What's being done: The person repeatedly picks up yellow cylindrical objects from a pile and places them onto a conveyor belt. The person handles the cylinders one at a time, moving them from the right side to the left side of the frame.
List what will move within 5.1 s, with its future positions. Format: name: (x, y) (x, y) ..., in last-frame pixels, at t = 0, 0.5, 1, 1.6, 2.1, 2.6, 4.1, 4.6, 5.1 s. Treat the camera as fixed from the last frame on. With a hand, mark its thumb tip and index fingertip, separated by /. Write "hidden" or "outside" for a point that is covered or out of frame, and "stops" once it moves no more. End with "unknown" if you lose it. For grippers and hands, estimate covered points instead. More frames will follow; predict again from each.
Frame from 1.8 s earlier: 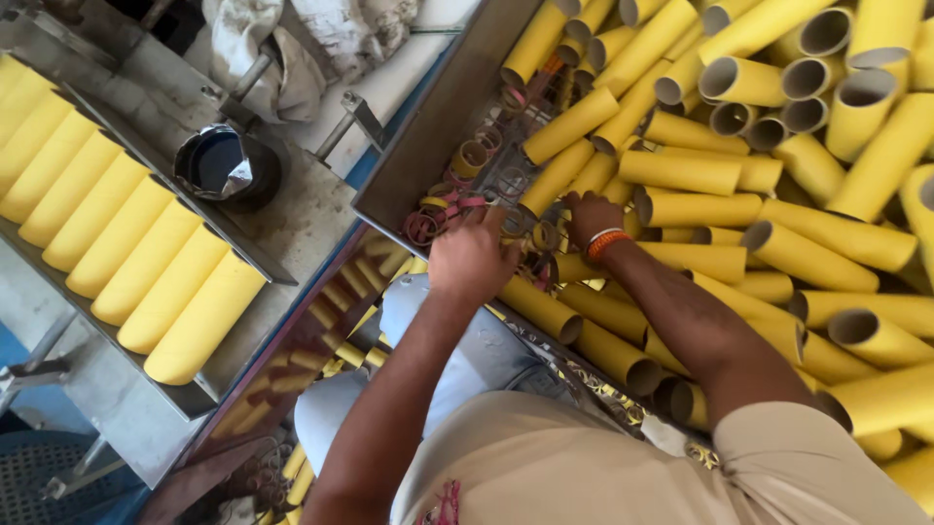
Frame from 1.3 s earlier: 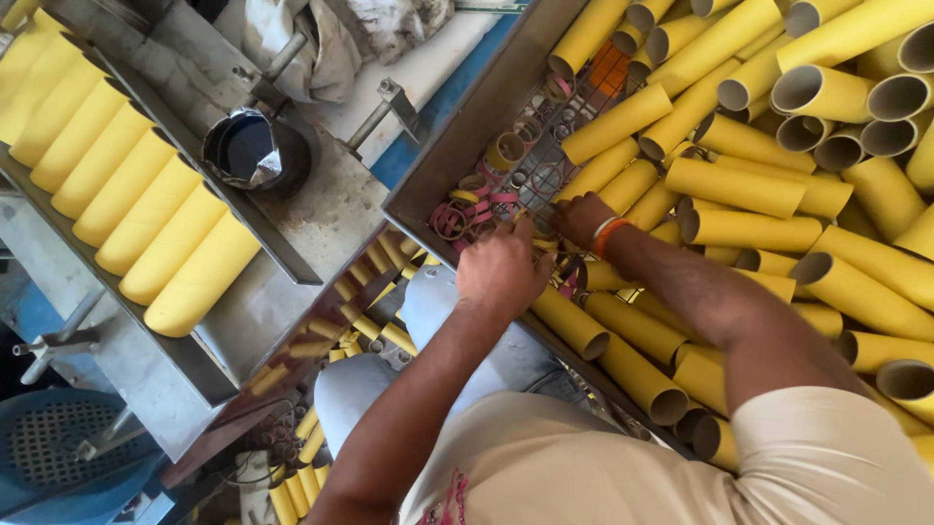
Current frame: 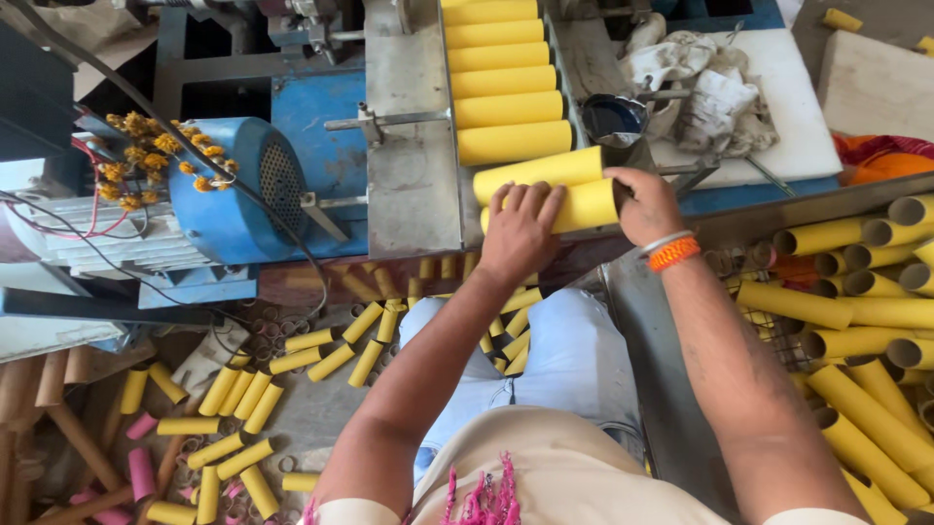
pair of yellow cardboard tubes: (544, 190) (519, 174) (474, 58) stops
pair of yellow cardboard tubes: (832, 308) (832, 308) (832, 308) outside outside (636, 202) (491, 138) stops
pair of yellow cardboard tubes: (799, 310) (799, 310) (799, 310) (799, 310) hidden hidden (796, 320) (842, 325) (796, 317)
left hand: (554, 230)/(561, 185) (566, 230)/(564, 181) (772, 370)/(786, 336) (769, 375)/(765, 347) (791, 366)/(804, 318) (635, 252)/(657, 210) (753, 337)/(747, 308) (756, 337)/(743, 317) (756, 331)/(747, 305)
right hand: (611, 184)/(605, 172) (718, 241)/(716, 226) (764, 391)/(776, 375) outside (914, 353)/(927, 342) (709, 200)/(726, 168) (792, 310)/(851, 298) (911, 317)/outside (817, 319)/(839, 303)

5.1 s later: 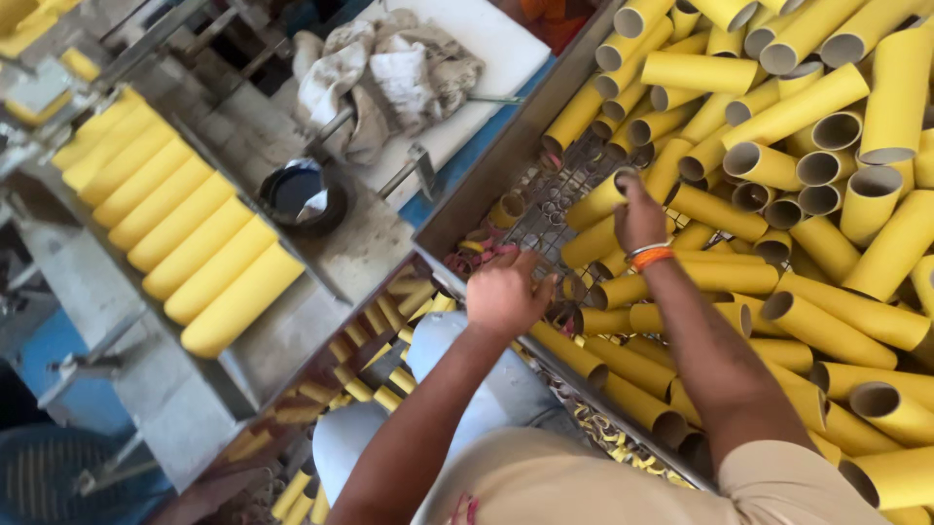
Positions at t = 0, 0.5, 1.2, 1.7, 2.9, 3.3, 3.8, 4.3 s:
pair of yellow cardboard tubes: (600, 216) (394, 230) (254, 306) (154, 250) stops
pair of yellow cardboard tubes: hidden hidden hidden (606, 286) (580, 256) (321, 350) (242, 344) (192, 326)
left hand: (551, 282)/(533, 264) (390, 319)/(358, 285) (283, 346)/(237, 305) (532, 320)/(525, 281) (542, 326)/(525, 276) (403, 355)/(350, 303) (282, 364)/(226, 332) (394, 357)/(361, 313)
right hand: (617, 203)/(621, 180) (440, 197)/(445, 155) (361, 249)/(361, 236) (602, 267)/(620, 237) (626, 235)/(612, 229) (426, 272)/(417, 266) (290, 282)/(271, 280) (523, 337)/(522, 317)

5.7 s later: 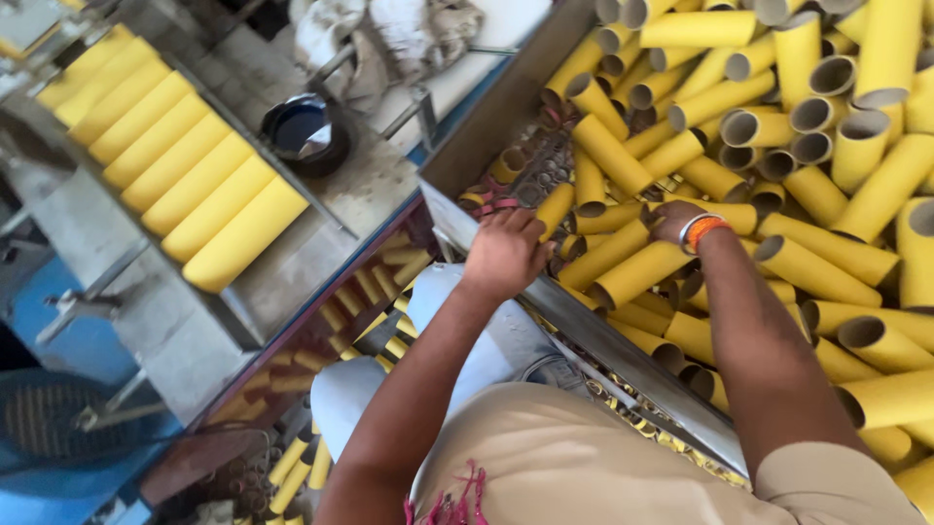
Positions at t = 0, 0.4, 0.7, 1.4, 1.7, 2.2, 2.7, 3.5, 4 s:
pair of yellow cardboard tubes: (625, 262) (593, 212) (401, 146) (265, 224) (219, 209) stops
pair of yellow cardboard tubes: (603, 166) (603, 166) (603, 166) (603, 166) (603, 166) (602, 154) (565, 187) (430, 111) (226, 254)
left hand: (550, 247)/(538, 234) (554, 261)/(542, 202) (444, 251)/(384, 185) (298, 267)/(238, 225) (472, 414)/(495, 332) (669, 482)/(726, 330) (531, 194)/(530, 163) (401, 246)/(343, 197) (287, 277)/(238, 242)
right hand: (652, 233)/(649, 218) (615, 175)/(609, 158) (464, 102)/(450, 67) (428, 164)/(423, 138) (583, 218)/(586, 199) (623, 163)/(666, 139) (586, 194)/(602, 178) (518, 81)/(535, 26) (309, 186)/(290, 176)

